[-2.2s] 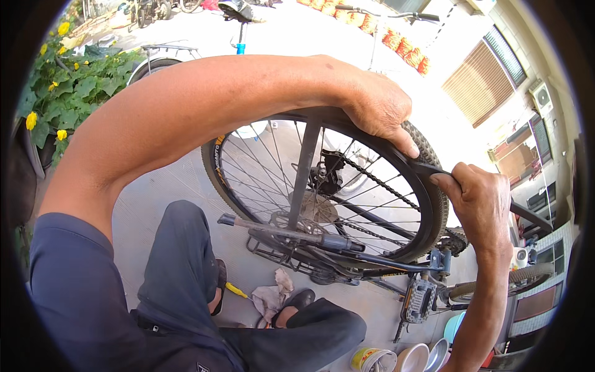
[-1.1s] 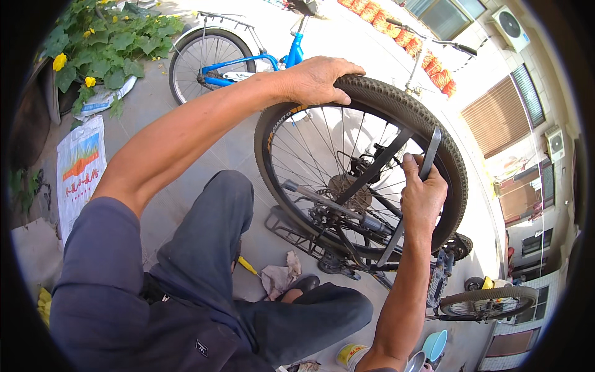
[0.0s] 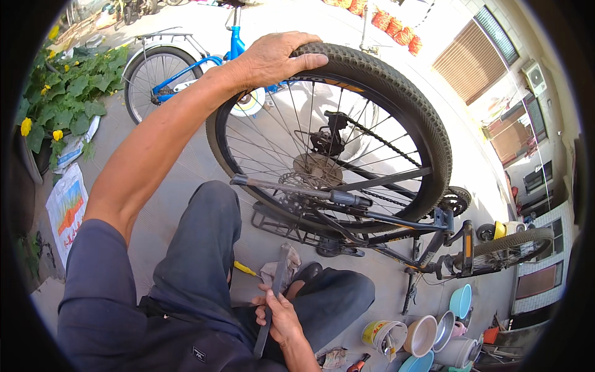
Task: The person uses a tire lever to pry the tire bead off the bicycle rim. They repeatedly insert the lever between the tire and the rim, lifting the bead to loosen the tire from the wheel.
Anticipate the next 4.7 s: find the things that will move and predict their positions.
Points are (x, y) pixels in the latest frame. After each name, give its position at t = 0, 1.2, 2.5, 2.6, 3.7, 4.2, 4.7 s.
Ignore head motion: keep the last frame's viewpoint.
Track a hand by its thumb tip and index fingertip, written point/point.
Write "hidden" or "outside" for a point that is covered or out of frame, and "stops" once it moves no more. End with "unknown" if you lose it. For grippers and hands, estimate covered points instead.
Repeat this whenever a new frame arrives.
long flat metal tire lever: (272, 299) (446, 219) (476, 132) (478, 125) (475, 99) (482, 184) (406, 213)
black bicycle rear wheel with knobby tire: (327, 149) (341, 154) (342, 141) (343, 140) (350, 142) (342, 150) (342, 157)
left hand: (325, 65)/(316, 45) (417, 118)/(387, 86) (413, 115)/(382, 96) (414, 115)/(382, 97) (426, 127)/(387, 106) (426, 122)/(386, 92) (427, 137)/(395, 100)
right hand: (269, 291)/(259, 288) (441, 227)/(449, 212) (463, 130)/(473, 137) (454, 122)/(479, 137) (442, 118)/(475, 117) (455, 167)/(465, 156) (394, 229)/(407, 215)

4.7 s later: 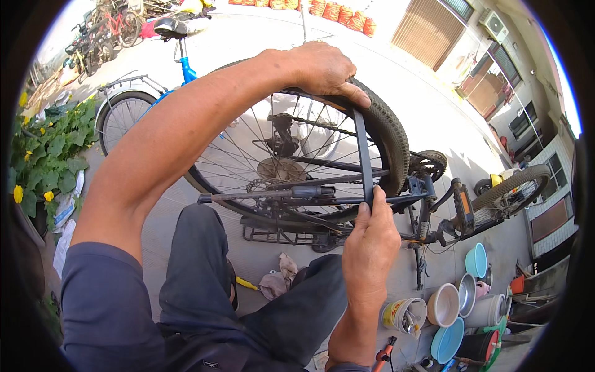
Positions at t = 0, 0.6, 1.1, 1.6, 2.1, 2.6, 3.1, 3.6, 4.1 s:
long flat metal tire lever: (369, 191) (264, 257) (286, 269) (312, 243) (371, 210) (397, 101) (388, 100) (391, 109) (434, 85)
black bicycle rear wheel with knobby tire: (293, 153) (299, 159) (296, 155) (288, 151) (292, 149) (285, 147) (289, 143) stops
left hand: (369, 110)/(332, 85) (367, 101)/(336, 76) (249, 70)/(243, 56) (281, 75)/(270, 57) (330, 88)/(310, 64) (331, 88)/(308, 69) (338, 84)/(313, 82) (346, 89)/(323, 86) (352, 94)/(322, 88)
right hand: (360, 209)/(372, 192) (260, 264)/(253, 275) (274, 271)/(269, 284) (306, 251)/(300, 250) (363, 209)/(359, 220) (381, 93)/(381, 99) (373, 98)/(373, 99) (375, 103)/(374, 110) (415, 81)/(425, 72)

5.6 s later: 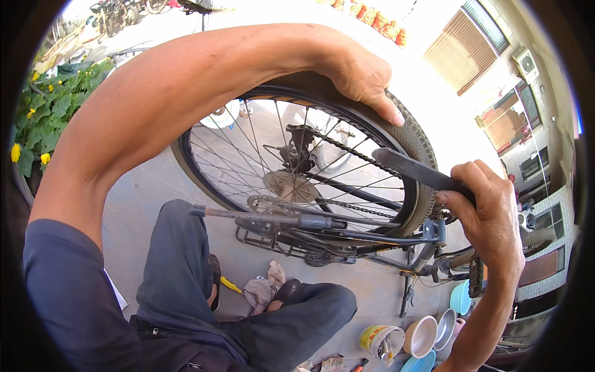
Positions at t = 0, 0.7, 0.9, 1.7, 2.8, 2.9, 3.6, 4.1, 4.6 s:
long flat metal tire lever: (456, 188) (465, 183) (466, 166) (451, 112) (300, 208) (292, 209) (266, 289) (256, 283) (257, 287)
black bicycle rear wheel with knobby tire: (302, 167) (303, 169) (300, 166) (302, 157) (305, 183) (303, 181) (310, 170) (312, 174) (306, 175)
left hand: (397, 127)/(356, 102) (399, 127)/(357, 105) (396, 126)/(354, 104) (404, 124)/(356, 110) (404, 135)/(363, 94) (400, 133)/(361, 92) (255, 63)/(249, 52) (307, 71)/(290, 50) (323, 82)/(307, 54)
right hand: (440, 197)/(456, 188) (451, 181)/(453, 175) (450, 159)/(456, 166) (414, 125)/(452, 125) (292, 212)/(276, 219) (285, 215)/(269, 224) (254, 286)/(252, 296) (246, 281)/(249, 292) (247, 286)/(248, 290)

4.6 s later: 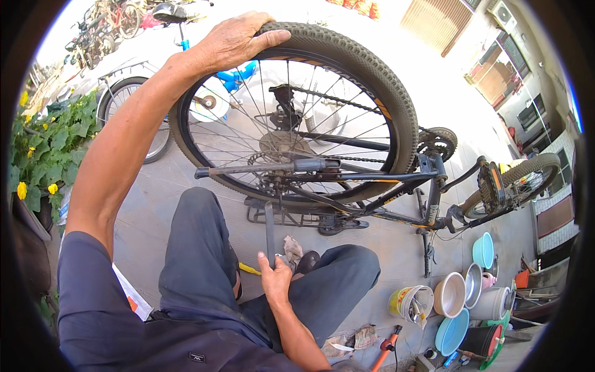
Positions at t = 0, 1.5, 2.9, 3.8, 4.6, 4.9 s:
long flat metal tire lever: (271, 256) (420, 90) (406, 68) (410, 74) (410, 26) (406, 0)
black bicycle rear wheel with knobby tire: (293, 123) (290, 126) (289, 121) (281, 118) (280, 120) (286, 123)
left hand: (288, 40)/(274, 27) (360, 69)/(326, 48) (356, 51)/(317, 49) (345, 46)/(306, 50) (348, 49)/(308, 53) (360, 52)/(325, 54)
right hand: (261, 255)/(264, 261) (408, 80)/(407, 97) (388, 63)/(396, 80) (397, 67)/(421, 85) (378, 38)/(411, 41) (366, 35)/(393, 22)

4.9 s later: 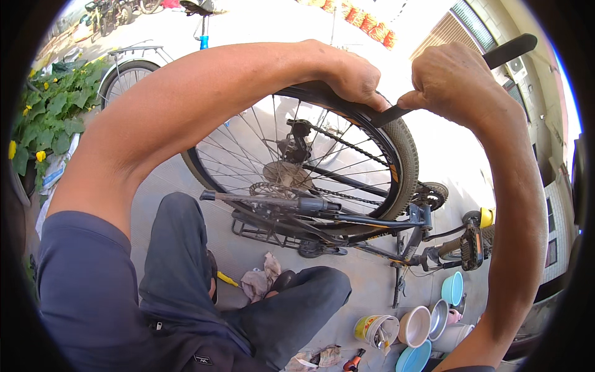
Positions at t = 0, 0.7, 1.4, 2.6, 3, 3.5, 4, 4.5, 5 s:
long flat metal tire lever: (454, 79) (392, 193) (267, 276) (292, 266) (376, 226) (399, 215) (397, 211) (397, 219) (392, 224)
long flat metal tire lever: hidden hidden hidden (347, 177) (347, 180) (342, 162) (304, 206) (272, 256) (262, 276)
black bicycle rear wheel with knobby tire: (297, 160) (295, 164) (305, 163) (301, 158) (303, 155) (316, 167) (313, 159) (306, 167) (302, 157)
left hand: (388, 110)/(352, 100) (398, 121)/(354, 101) (318, 93)/(324, 59) (217, 103)/(211, 71) (331, 187)/(330, 172) (340, 176)/(329, 168) (308, 220)/(286, 219) (274, 262)/(267, 260) (270, 264)/(268, 259)
right hand: (404, 101)/(433, 96) (385, 202)/(398, 189) (257, 267)/(261, 271) (295, 252)/(283, 258) (383, 211)/(375, 209) (394, 199)/(408, 201) (395, 195)/(410, 193) (394, 205)/(402, 203) (395, 208)/(399, 206)

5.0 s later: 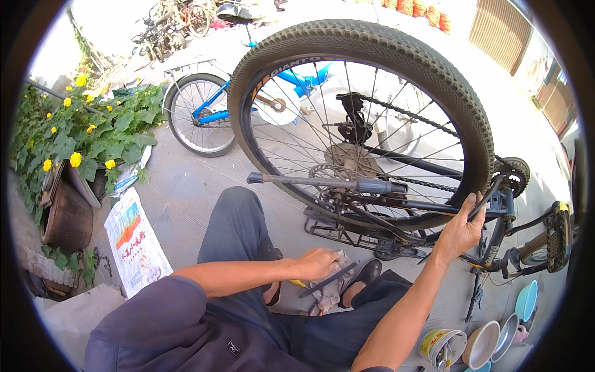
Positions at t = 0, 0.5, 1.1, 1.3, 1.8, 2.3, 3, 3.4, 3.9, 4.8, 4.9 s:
long flat metal tire lever: (471, 216) (469, 223) (467, 219) (463, 213) (453, 195) (441, 188) (442, 186) (442, 189) (464, 184) (518, 107) (519, 95)
left hand: (335, 264)/(335, 259) (232, 155)/(232, 154) (233, 79)/(241, 84) (248, 63)/(250, 67) (300, 39)/(297, 33) (364, 39)/(351, 27) (453, 90)/(414, 56) (454, 94)/(412, 60) (458, 86)/(411, 61) (458, 79)/(414, 66) (459, 80)/(414, 66)
right hand: (473, 195)/(479, 193) (475, 199)/(480, 202) (472, 197)/(474, 197) (473, 190)/(469, 189) (451, 172)/(448, 173) (433, 181)/(437, 181) (439, 187)/(433, 182) (440, 189)/(428, 197) (465, 181)/(449, 197) (469, 89)/(495, 118) (468, 86)/(497, 113)

